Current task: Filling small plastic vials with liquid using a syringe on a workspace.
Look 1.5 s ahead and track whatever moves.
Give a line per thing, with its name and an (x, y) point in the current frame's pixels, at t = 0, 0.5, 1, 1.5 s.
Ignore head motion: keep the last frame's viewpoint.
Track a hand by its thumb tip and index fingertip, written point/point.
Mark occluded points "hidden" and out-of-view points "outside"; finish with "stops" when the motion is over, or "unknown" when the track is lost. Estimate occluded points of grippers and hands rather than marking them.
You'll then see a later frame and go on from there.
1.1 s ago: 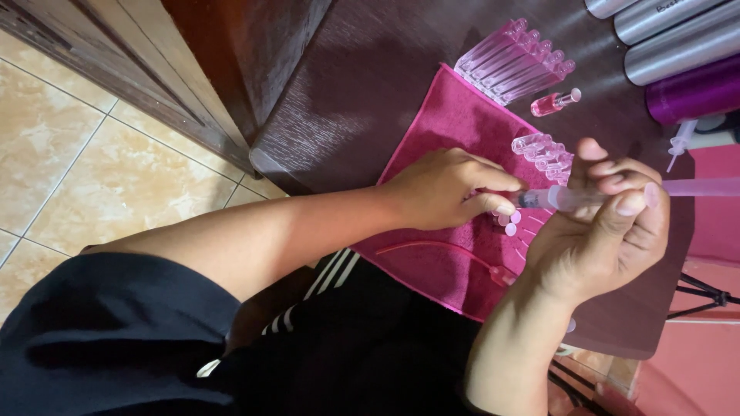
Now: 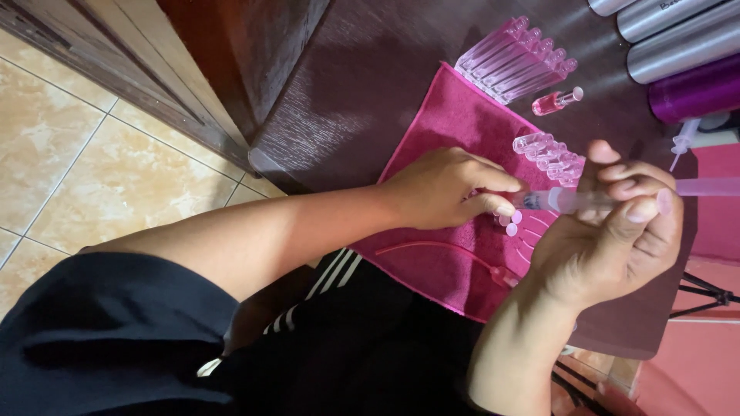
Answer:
right hand: (649, 206)/(613, 196) (653, 208)/(617, 201) (655, 210)/(615, 200) (633, 205)/(613, 174)

